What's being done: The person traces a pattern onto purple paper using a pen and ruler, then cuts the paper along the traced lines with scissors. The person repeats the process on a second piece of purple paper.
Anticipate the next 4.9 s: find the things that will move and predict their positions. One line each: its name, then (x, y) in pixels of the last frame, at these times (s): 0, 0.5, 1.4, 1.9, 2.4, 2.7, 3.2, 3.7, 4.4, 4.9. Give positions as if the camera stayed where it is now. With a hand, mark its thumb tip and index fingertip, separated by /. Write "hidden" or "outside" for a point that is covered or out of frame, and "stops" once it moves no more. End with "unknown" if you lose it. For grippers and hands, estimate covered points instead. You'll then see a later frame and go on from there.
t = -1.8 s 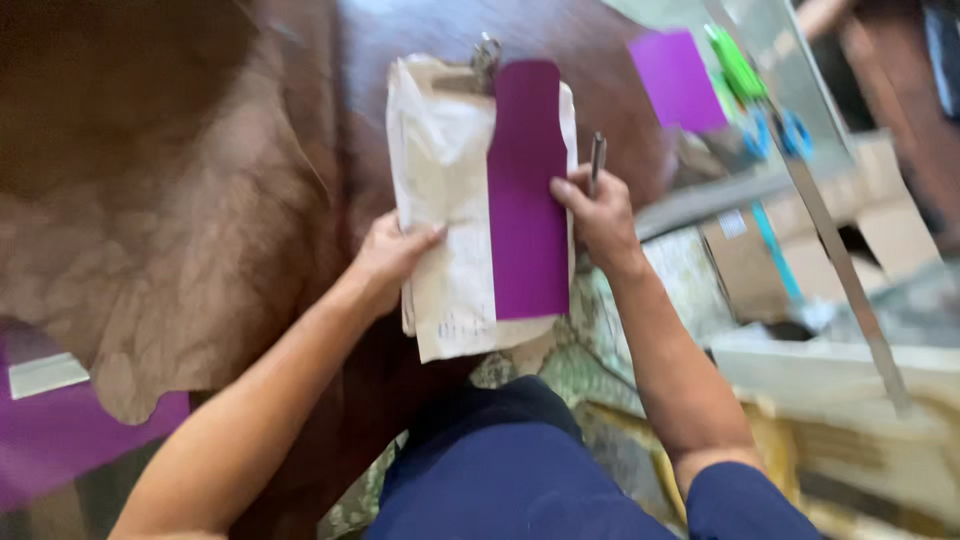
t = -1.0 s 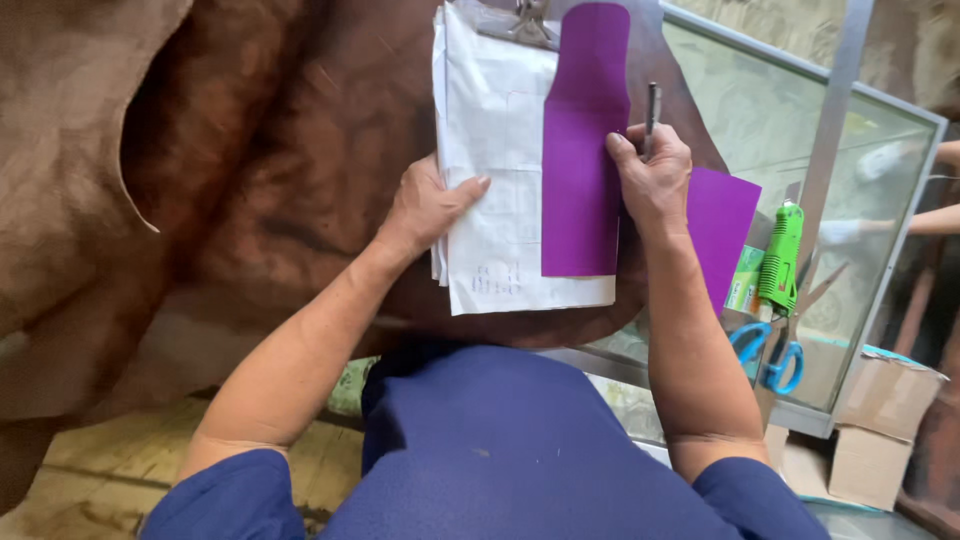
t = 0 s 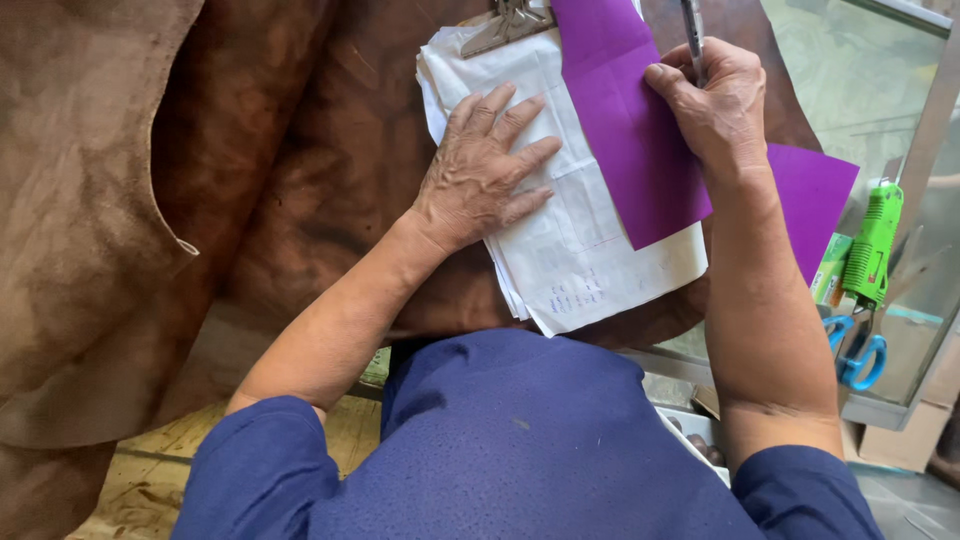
silver pen: (694, 37) (717, 35) (719, 27) (705, 25) (701, 35) (701, 58) (779, 174) (709, 264) (691, 278) (682, 274)
left hand: (549, 195)/(555, 141) (551, 188)/(554, 136) (546, 184)/(543, 135) (546, 183)/(541, 133) (552, 168)/(569, 148) (559, 186)/(613, 164) (579, 193)/(607, 179) (593, 187)/(624, 183) stops
right hand: (651, 71)/(660, 73) (661, 68)/(674, 68) (660, 67)/(669, 67) (650, 62)/(658, 62) (649, 67)/(656, 65) (650, 64)/(656, 69) (834, 141)/(753, 158) (680, 239)/(684, 250) (664, 244)/(662, 254) (657, 240)/(657, 251)

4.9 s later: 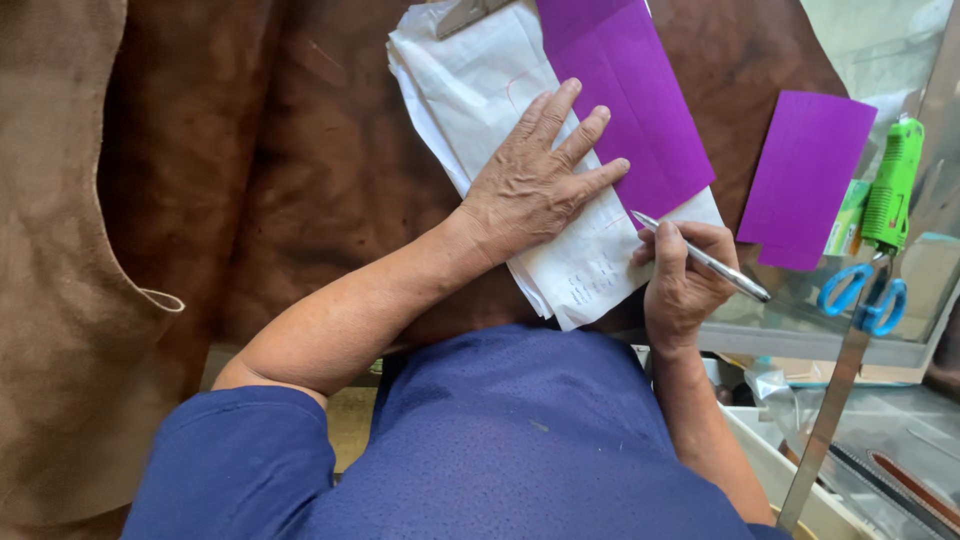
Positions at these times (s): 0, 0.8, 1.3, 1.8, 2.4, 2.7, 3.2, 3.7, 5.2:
silver pen: (701, 256) (700, 256) (696, 248) (695, 247) (708, 251) (731, 236) (737, 235) (750, 239) (726, 243)
right hand: (671, 222)/(671, 234) (669, 219)/(669, 237) (666, 215)/(671, 233) (671, 213)/(671, 229) (677, 215)/(675, 232) (691, 212)/(689, 230) (694, 240)/(828, 174) (714, 220)/(713, 223) (728, 224)/(725, 214)

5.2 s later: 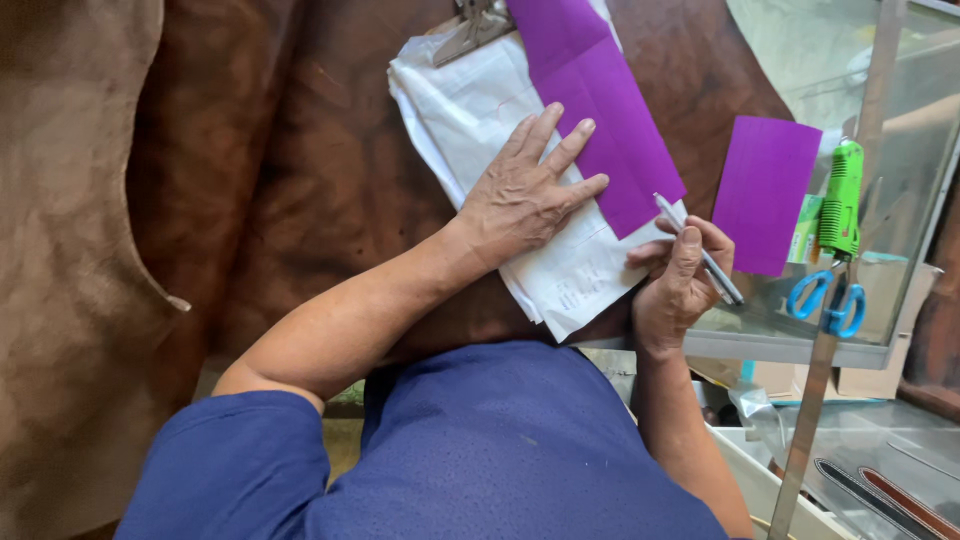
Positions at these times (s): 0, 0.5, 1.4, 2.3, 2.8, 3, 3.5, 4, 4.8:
long purple paper pattern with rounded end: (591, 105) (588, 105) (542, 142) (508, 127) (503, 118) (506, 116) (504, 112) (510, 125) (516, 128)
silver pen: (698, 249) (691, 250) (673, 255) (595, 256) (589, 247) (590, 249) (587, 249) (657, 267) (656, 255)
left hand: (576, 205)/(601, 179) (577, 206)/(605, 176) (522, 263)/(541, 231) (548, 228)/(564, 171) (543, 208)/(556, 151) (542, 209)/(556, 152) (544, 209)/(558, 151) (544, 209)/(561, 153) (549, 207)/(567, 172)
right hand: (698, 232)/(694, 223) (690, 235)/(692, 221) (673, 231)/(674, 218) (581, 248)/(580, 229) (569, 244)/(577, 218) (568, 244)/(576, 219) (568, 244)/(574, 220) (623, 237)/(621, 216) (635, 228)/(640, 240)

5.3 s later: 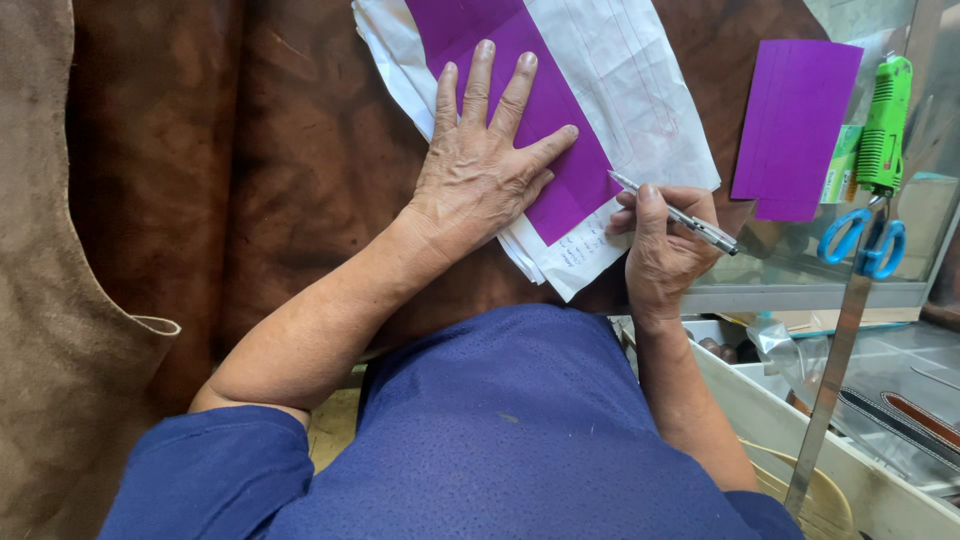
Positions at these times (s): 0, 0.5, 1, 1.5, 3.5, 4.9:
long purple paper pattern with rounded end: (510, 83) (510, 82) (511, 78) (506, 82) (691, 61) (681, 41)
silver pen: (674, 213) (672, 215) (702, 211) (670, 174) hidden (912, 270)
rectangular purple paper piece: (795, 129) (795, 129) (795, 129) (795, 129) hidden (829, 9)
left hand: (555, 171)/(574, 128) (557, 173)/(577, 128) (556, 172)/(587, 124) (547, 180)/(570, 120) (735, 98)/(747, 37) (789, 73)/(827, 17)
right hand: (651, 185)/(653, 198) (657, 182)/(655, 195) (700, 189)/(693, 185) (649, 175)/(665, 140) unknown

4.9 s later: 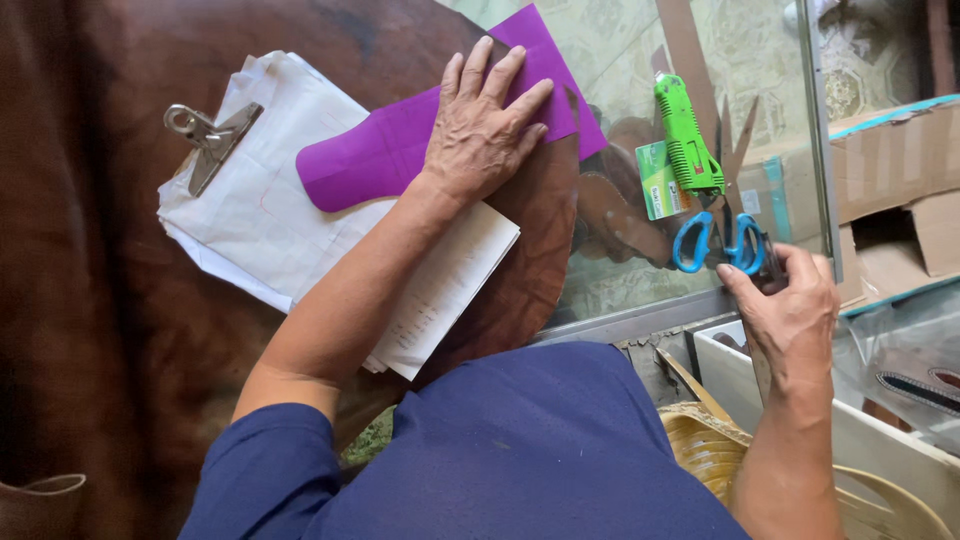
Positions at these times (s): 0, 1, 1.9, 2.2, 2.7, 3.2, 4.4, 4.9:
silver pen: (770, 258) (789, 131) (794, 329) (771, 368) (662, 401) (691, 391) (618, 157) (614, 158)
blue-handled scissors: (726, 202) (768, 142) (772, 151) stops
long metal ruler: (714, 172) (714, 172) (725, 148) (739, 185) (575, 214) (569, 239) (563, 227) (562, 227)
left hand: (544, 128)/(546, 79) (544, 133)/(550, 91) (539, 136)/(541, 99) (535, 151)/(536, 107) (512, 135)/(513, 117) (525, 137)/(524, 94) (535, 158)/(531, 102) (535, 158)/(528, 104)
right hand: (727, 268)/(768, 252) (767, 148)/(779, 152) (747, 333)/(773, 333) (721, 351)/(744, 364) (619, 392)/(646, 390) (664, 383)/(662, 393) (598, 142)/(599, 147) (593, 144)/(594, 150)

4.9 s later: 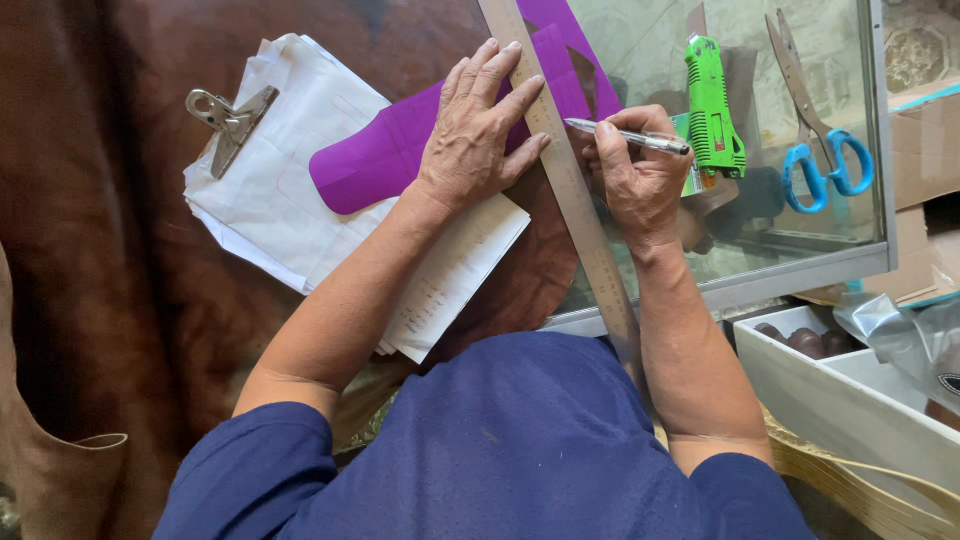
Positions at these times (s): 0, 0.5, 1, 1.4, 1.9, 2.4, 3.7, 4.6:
silver pen: (627, 135) (627, 133) (619, 124) (617, 129) (627, 123) (633, 124) (607, 122) (572, 28)
right hand: (604, 121)/(606, 127) (606, 119)/(607, 127) (596, 108)/(600, 122) (591, 113)/(600, 127) (599, 109)/(602, 120) (608, 108)/(611, 121) (581, 108)/(592, 121) (542, 16)/(551, 29)

